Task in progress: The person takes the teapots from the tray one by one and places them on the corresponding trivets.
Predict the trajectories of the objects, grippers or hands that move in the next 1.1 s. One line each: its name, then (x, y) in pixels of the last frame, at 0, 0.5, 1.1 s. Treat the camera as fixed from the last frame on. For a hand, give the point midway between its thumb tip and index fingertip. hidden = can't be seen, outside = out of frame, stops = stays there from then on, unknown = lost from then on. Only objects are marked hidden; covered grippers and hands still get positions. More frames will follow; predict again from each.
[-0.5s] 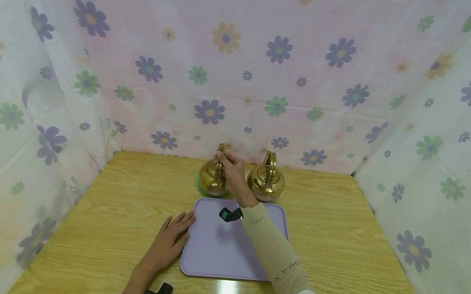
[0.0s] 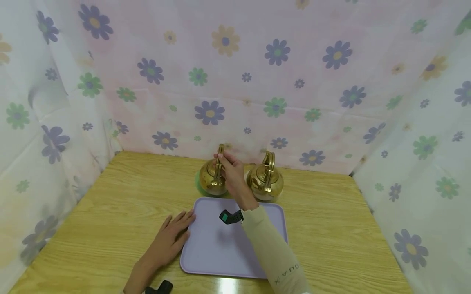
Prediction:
right hand: (213, 152) (217, 163) (211, 186)

